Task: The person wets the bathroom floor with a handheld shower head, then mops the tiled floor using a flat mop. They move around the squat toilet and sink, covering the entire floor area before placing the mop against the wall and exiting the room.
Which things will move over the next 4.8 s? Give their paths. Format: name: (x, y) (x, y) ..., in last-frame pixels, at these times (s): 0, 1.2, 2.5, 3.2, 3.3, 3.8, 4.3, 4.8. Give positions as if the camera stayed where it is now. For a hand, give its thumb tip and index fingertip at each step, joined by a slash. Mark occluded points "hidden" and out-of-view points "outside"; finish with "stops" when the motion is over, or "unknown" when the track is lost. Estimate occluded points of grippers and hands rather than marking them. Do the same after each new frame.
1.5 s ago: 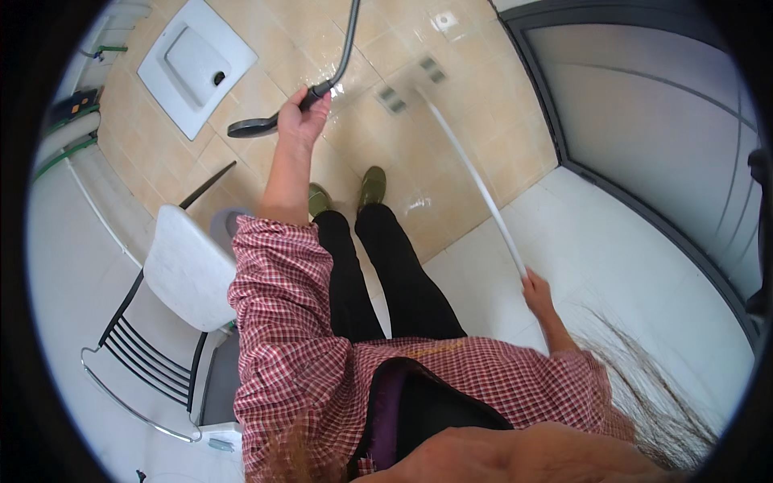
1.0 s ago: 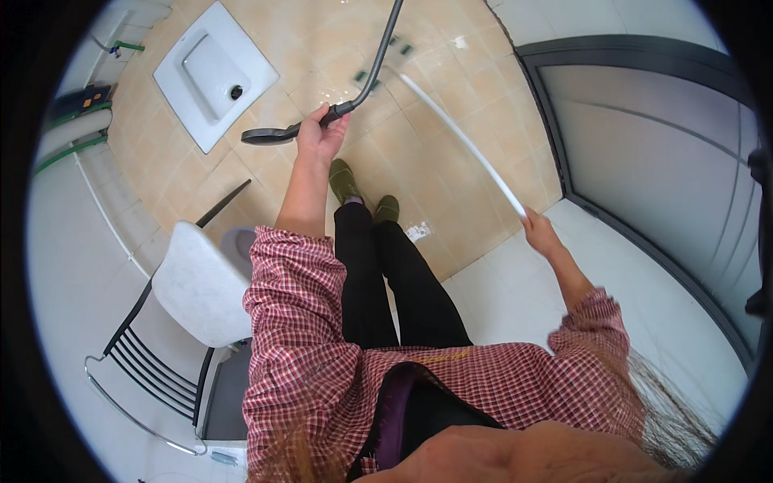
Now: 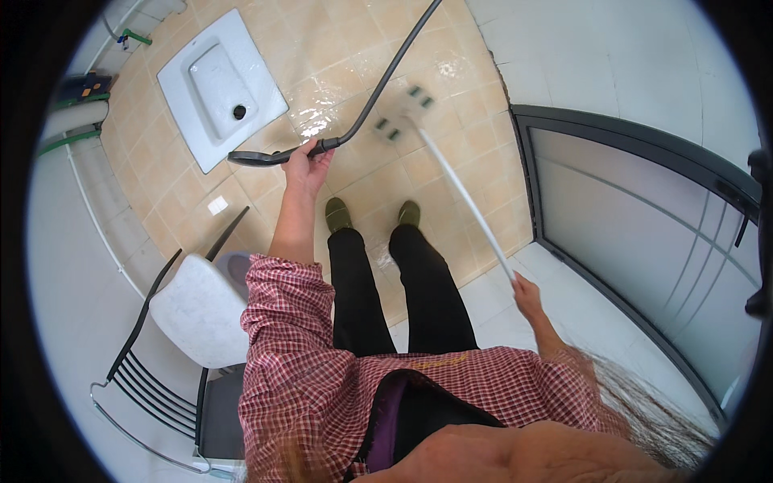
dark gray handheld shower head: (274, 158) (296, 189) (280, 181) (275, 185) (277, 185) (283, 190) (279, 188) (274, 180)
flat mop with white handle: (452, 176) (450, 157) (473, 109) (449, 100) (462, 136) (377, 104) (398, 133) (472, 137)
left hand: (311, 138)/(313, 139) (326, 169)/(328, 170) (304, 164)/(306, 166) (304, 169)/(304, 169) (308, 169)/(305, 170) (311, 167)/(310, 169) (309, 163)/(305, 168) (313, 156)/(293, 166)
right hand: (514, 282)/(512, 273) (527, 258)/(525, 244) (547, 212)/(545, 201) (538, 190)/(536, 172) (546, 238)/(544, 220) (481, 185)/(477, 167) (490, 230)/(489, 212) (537, 234)/(534, 220)

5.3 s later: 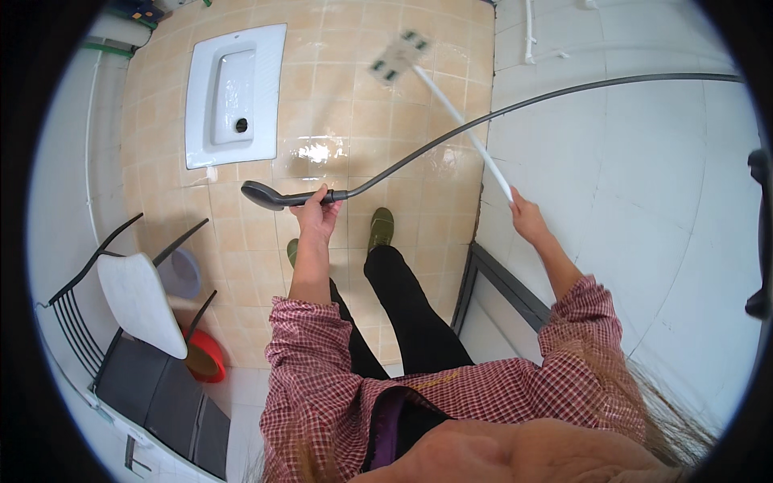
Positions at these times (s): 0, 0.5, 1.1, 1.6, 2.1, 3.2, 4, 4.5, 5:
dark gray handheld shower head: (284, 200) (282, 207) (286, 199) (289, 199) (302, 195) (316, 197) (307, 234) (293, 221) (272, 235)
flat mop with white handle: (454, 114) (511, 130) (440, 108) (391, 161) (363, 235) (314, 183) (313, 204) (310, 194) (308, 204)
left hand: (326, 188)/(303, 192) (316, 191)/(313, 193) (322, 187)/(318, 190) (327, 190)/(320, 193) (343, 185)/(336, 188) (364, 189)/(341, 191) (341, 200)/(328, 219) (333, 193)/(322, 209) (304, 205)/(308, 212)
right hand: (510, 205)/(509, 189) (555, 218)/(554, 209) (511, 195)/(506, 179) (463, 259)/(462, 237) (429, 280)/(422, 263) (417, 261)/(413, 245) (415, 267)/(409, 252) (402, 287)/(399, 270) (421, 315)/(417, 295)

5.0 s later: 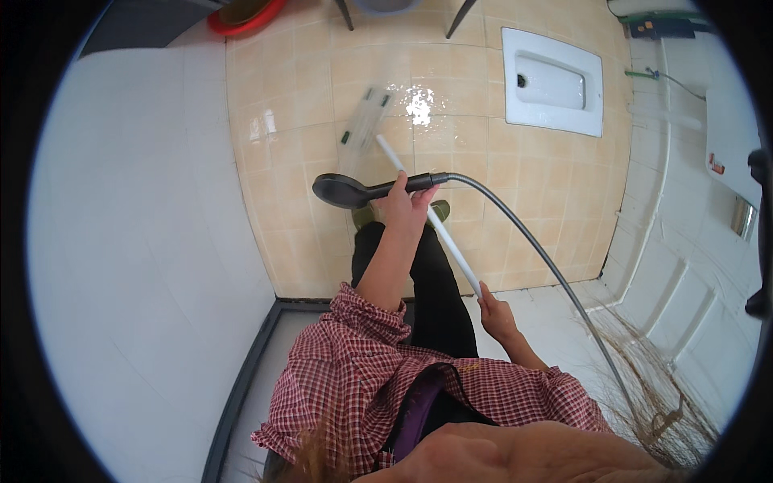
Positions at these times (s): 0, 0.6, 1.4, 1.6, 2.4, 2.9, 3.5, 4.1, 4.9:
dark gray handheld shower head: (366, 193) (361, 224) (409, 230) (399, 229) (376, 258) (380, 244) (379, 199) (392, 165) (401, 194)
flat mop with white handle: (403, 173) (371, 241) (530, 189) (516, 187) (479, 183) (477, 182) (496, 178) (495, 185) (450, 175)
left hand: (402, 174)/(404, 180) (399, 200)/(401, 203) (442, 203)/(452, 208) (427, 196)/(435, 198) (395, 219)/(395, 217) (396, 206)/(399, 206) (411, 166)/(415, 165) (430, 140)/(434, 139) (435, 161)/(439, 160)
right hand: (480, 301)/(482, 281) (403, 263)/(404, 259) (562, 288)/(566, 297) (559, 277)/(565, 285) (541, 258)/(549, 264) (540, 256)/(548, 260) (547, 253)/(554, 259) (539, 261)/(545, 266) (513, 258)/(518, 262)

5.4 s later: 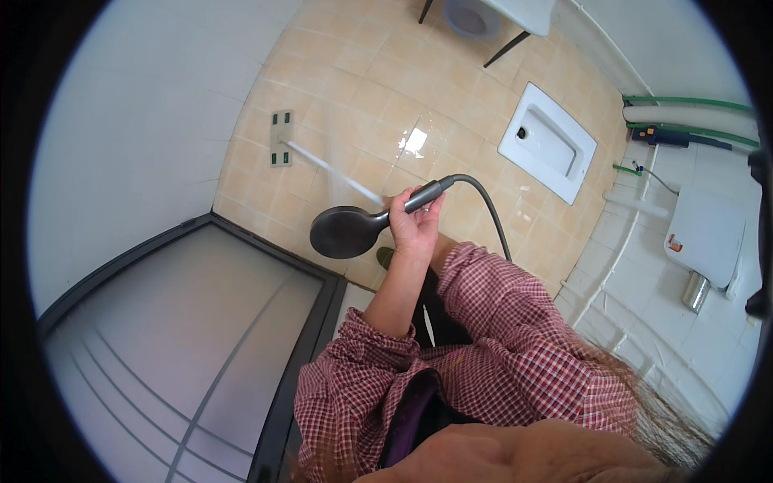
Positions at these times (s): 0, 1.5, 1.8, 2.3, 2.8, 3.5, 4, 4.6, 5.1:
dark gray handheld shower head: (368, 225) (409, 219) (391, 232) (385, 225) (392, 218) (391, 216) (394, 207) (412, 195) (397, 188)
flat mop with white handle: (350, 182) (424, 212) (452, 263) (451, 222) (502, 251) (513, 260) (511, 240) (448, 231) (430, 235)
left hand: (407, 191)/(410, 192) (455, 212)/(456, 216) (432, 228)/(435, 230) (423, 224)/(428, 227) (428, 219)/(433, 221) (428, 213)/(431, 215) (430, 203)/(434, 205) (449, 196)/(455, 201) (431, 192)/(436, 197)
right hand: (396, 233)/(394, 226) (472, 286)/(470, 285) (492, 330)/(490, 328) (484, 294)/(482, 298) (513, 307)/(510, 312) (527, 323)/(525, 328) (513, 291)/(515, 292) (444, 234)/(437, 226) (510, 219)/(512, 206)

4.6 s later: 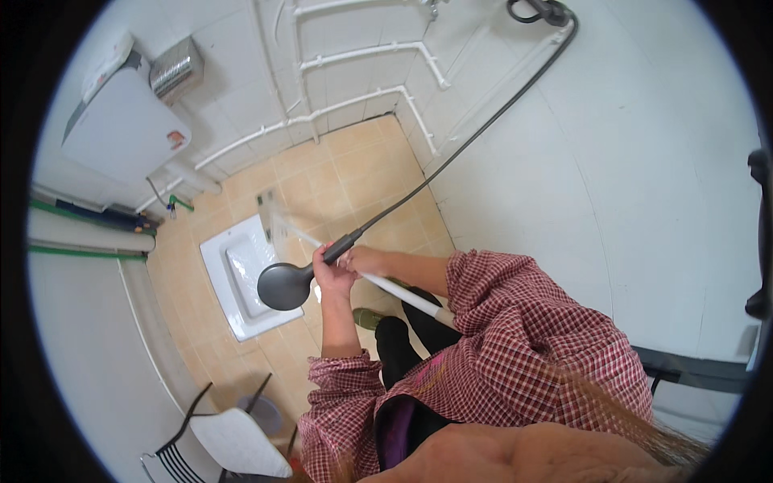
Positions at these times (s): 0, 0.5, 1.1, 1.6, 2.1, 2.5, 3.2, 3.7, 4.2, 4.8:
dark gray handheld shower head: (301, 275) (293, 277) (265, 291) (291, 273) (381, 111) outside hidden hidden hidden hidden
flat mop with white handle: (350, 264) (347, 276) (326, 304) (355, 302) (307, 343) (283, 313) (274, 245) (272, 235) (274, 240) (275, 232)
left hand: (323, 245)/(331, 240) (314, 251)/(321, 250) (286, 267)/(292, 268) (306, 258)/(321, 259) (301, 319)/(298, 315) (281, 294)/(284, 293) (282, 245)/(284, 243) (290, 212)/(291, 211) (288, 210)/(290, 210) (283, 207)/(284, 207)
right hand: (349, 270)/(340, 269) (364, 219)/(356, 207) (386, 90)/(389, 71) (327, 276)/(315, 260) (374, 120)/(369, 100) outside unknown

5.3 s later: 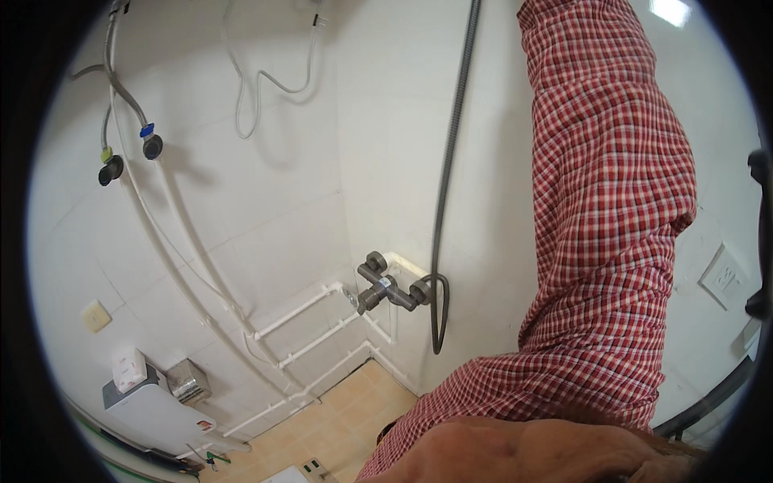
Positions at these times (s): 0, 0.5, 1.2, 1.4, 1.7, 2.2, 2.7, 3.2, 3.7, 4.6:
flat mop with white handle: (318, 472) (323, 480) outside outside outside outside outside outside outside outside
left hand: (316, 454)/(318, 455) (314, 460)/(317, 461) (315, 482)/outside outside outside unknown
right hand: outside outside outside (350, 6)/outside (388, 460)/(399, 458) outside (439, 460)/(439, 463) outside (390, 459)/(391, 460) outside

